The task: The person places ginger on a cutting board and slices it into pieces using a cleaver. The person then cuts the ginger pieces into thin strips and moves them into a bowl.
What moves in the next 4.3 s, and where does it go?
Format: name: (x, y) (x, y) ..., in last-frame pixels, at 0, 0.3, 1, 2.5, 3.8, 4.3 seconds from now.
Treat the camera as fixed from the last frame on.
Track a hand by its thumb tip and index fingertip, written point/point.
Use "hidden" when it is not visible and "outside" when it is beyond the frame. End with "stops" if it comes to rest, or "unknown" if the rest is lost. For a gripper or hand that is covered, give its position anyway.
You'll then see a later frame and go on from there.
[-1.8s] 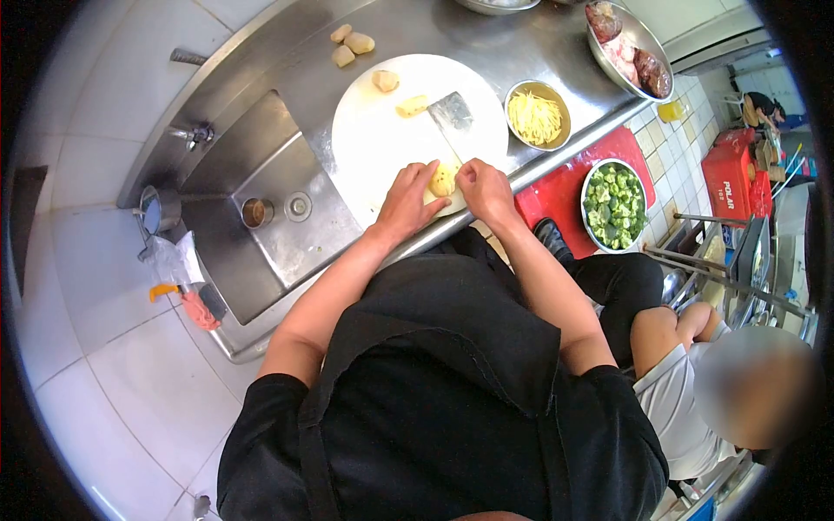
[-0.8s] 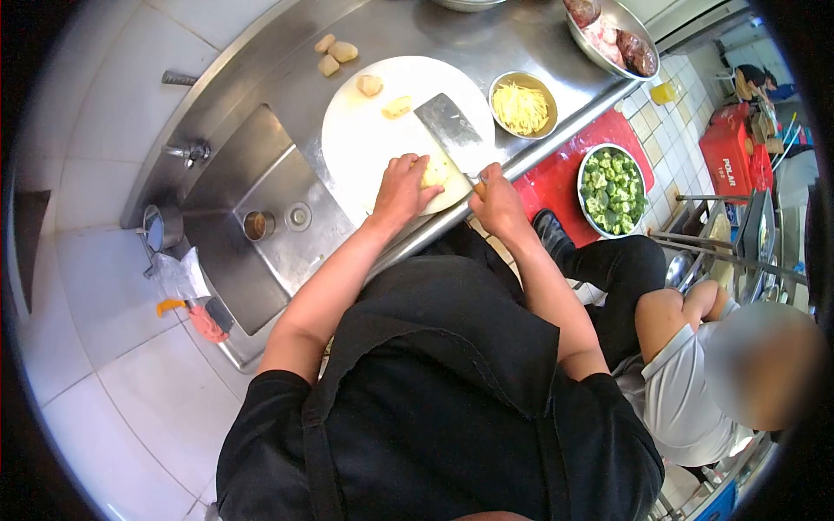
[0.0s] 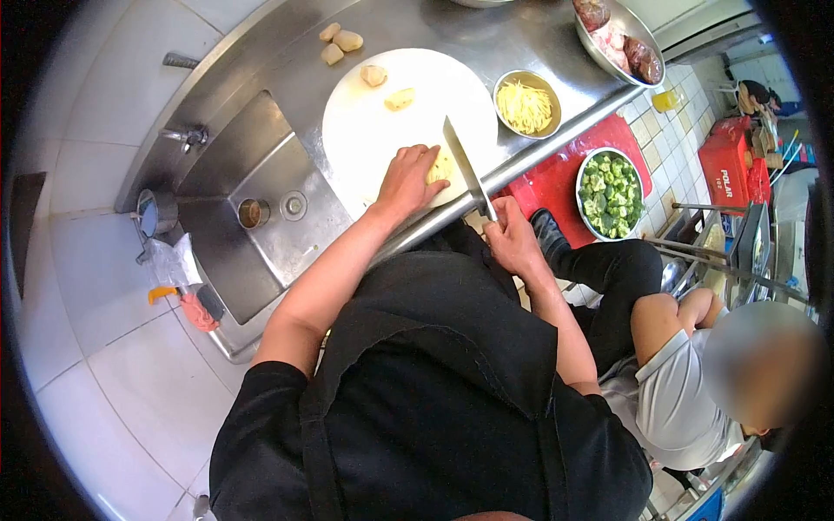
cleaver with wooden handle: (469, 172) (471, 173) (452, 158) (443, 163) (435, 151) (436, 165)
left hand: (444, 181)/(435, 143) (445, 179)/(432, 144) (431, 174)/(431, 169) (430, 173)/(433, 163) (430, 173)/(427, 168) (425, 173)/(426, 166)
right hand: (487, 220)/(492, 208) (487, 219)/(491, 208) (478, 194)/(487, 185) (471, 210)/(477, 199) (466, 188)/(472, 177) (466, 202)/(473, 191)

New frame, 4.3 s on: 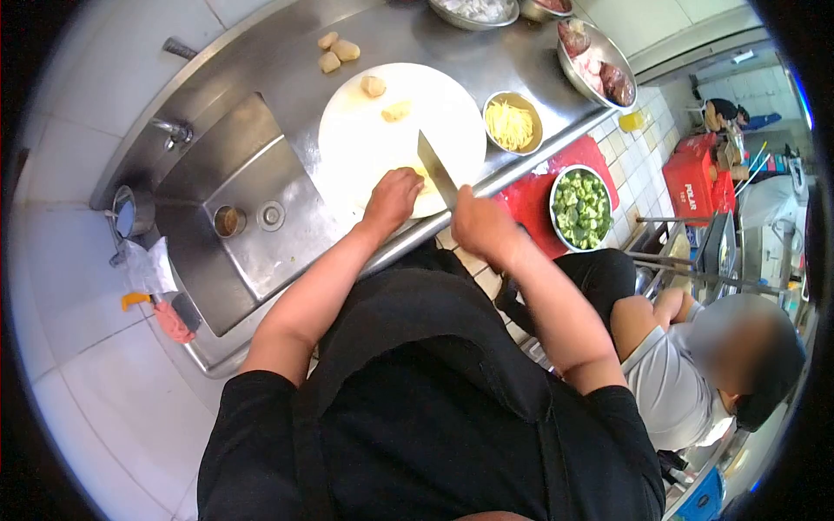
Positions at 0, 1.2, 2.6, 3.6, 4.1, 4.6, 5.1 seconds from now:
cleaver with wooden handle: (439, 173) (434, 179) (425, 166) (428, 179) (419, 161) (422, 168) (425, 184)
right hand: (462, 211)/(468, 200) (454, 224)/(462, 213) (447, 202)/(455, 189) (450, 222)/(458, 209) (444, 198)/(450, 189) (446, 200)/(451, 192) (447, 228)/(454, 219)

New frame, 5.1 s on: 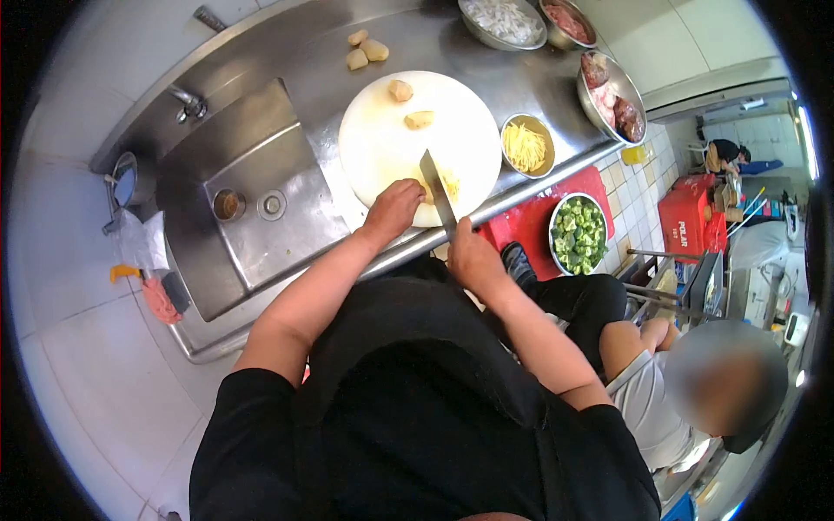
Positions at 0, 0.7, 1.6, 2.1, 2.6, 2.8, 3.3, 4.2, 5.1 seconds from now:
cleaver with wooden handle: (440, 194) (440, 188) (437, 197) (434, 177) (438, 195) (434, 184) (437, 191) (436, 208) (431, 192)
right hand: (457, 240)/(464, 232) (458, 229)/(465, 216) (455, 239)/(462, 228) (454, 212)/(461, 201) (457, 236)/(463, 228) (454, 223)/(460, 215) (459, 227)/(462, 216) (454, 249)/(459, 238) (453, 232)/(458, 225)

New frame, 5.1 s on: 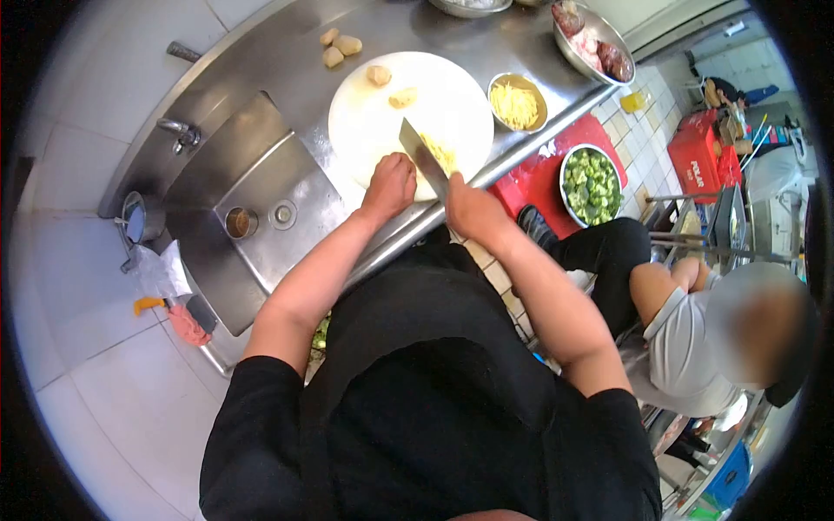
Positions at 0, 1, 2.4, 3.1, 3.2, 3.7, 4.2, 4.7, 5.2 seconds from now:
cleaver with wooden handle: (426, 163) (435, 186) (463, 200) (471, 196) (465, 195) (494, 178) (438, 199) (551, 127) (562, 134)
left hand: (412, 171)/(412, 167) (407, 173)/(411, 166) (390, 120)/(387, 126) (466, 169)/(453, 134) (443, 152)/(426, 123) (466, 155)/(429, 121) (435, 140)/(422, 126) (532, 83)/(531, 79) (560, 93)/(558, 90)
right hand: (456, 198)/(460, 190) (466, 223)/(468, 213) (495, 231)/(505, 222) (487, 219)/(497, 203) (492, 223)/(501, 208) (506, 203)/(507, 214) (451, 197)/(452, 197) (560, 151)/(558, 160) (571, 156)/(569, 165)

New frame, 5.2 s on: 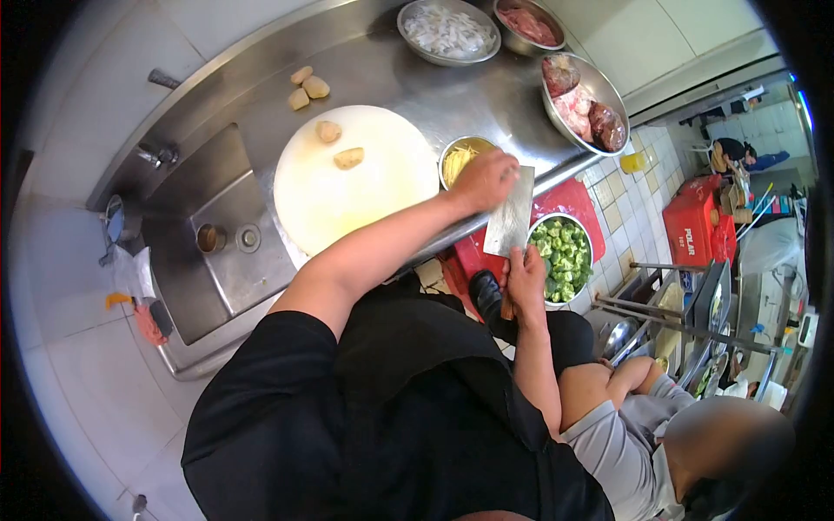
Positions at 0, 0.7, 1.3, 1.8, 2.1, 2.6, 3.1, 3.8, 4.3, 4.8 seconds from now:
cleaver with wooden handle: (509, 216) (454, 238) (410, 255) (386, 239) (382, 239) (386, 242) (386, 248) (386, 243) (391, 246) (384, 245)
peeled oblong ginger piece: (348, 158) (349, 159) (342, 220) (364, 223) (358, 228) (361, 239) stops
left hand: (513, 171)/(514, 166) (351, 165)/(355, 147) (335, 198)/(350, 197) (371, 236)/(365, 204) (364, 236)/(356, 212) (368, 246)/(363, 224) stops
right hand: (514, 242)/(510, 252) (464, 268)/(467, 274) (415, 295)/(418, 280) (402, 274)/(407, 255) (404, 271)/(408, 257) (410, 281)/(411, 266) (414, 293)/(416, 278) (405, 270)/(406, 265) (410, 270)/(412, 266) (412, 285)/(412, 277)

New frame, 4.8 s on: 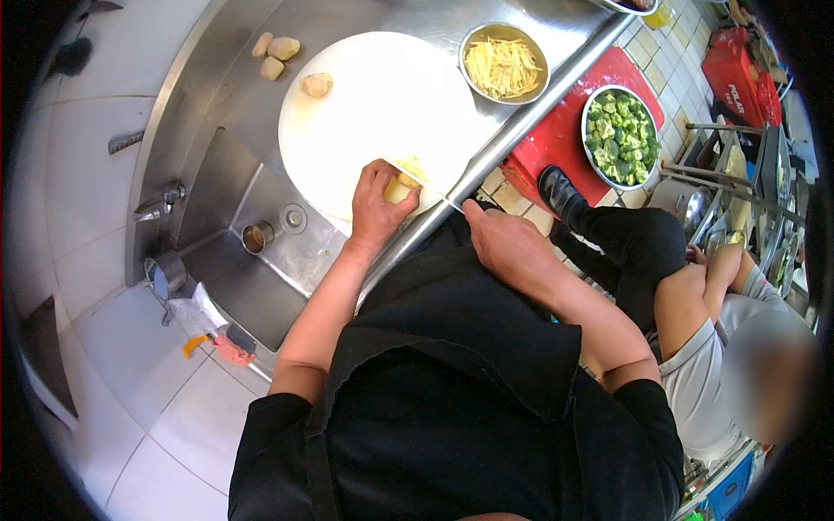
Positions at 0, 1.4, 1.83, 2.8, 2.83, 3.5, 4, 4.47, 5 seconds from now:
cleaver with wooden handle: (431, 188) (458, 173) (478, 174) (457, 178) (456, 178) (422, 161) (424, 161) (434, 172) (414, 156)
peeled oblong ginger piece: (400, 186) (401, 179) (411, 165) (395, 170) (395, 169) (391, 170) stops
left hand: (413, 186)/(397, 167) (414, 186)/(389, 158) (399, 167)/(407, 144) (417, 171)/(412, 154) stops
right hand: (480, 224)/(477, 213) (494, 216)/(499, 205) (503, 213)/(510, 206) (493, 216)/(504, 209) (493, 217)/(503, 210) (472, 201)/(473, 191) (467, 198)/(470, 187) (471, 206)/(475, 194) (459, 194)/(461, 179)

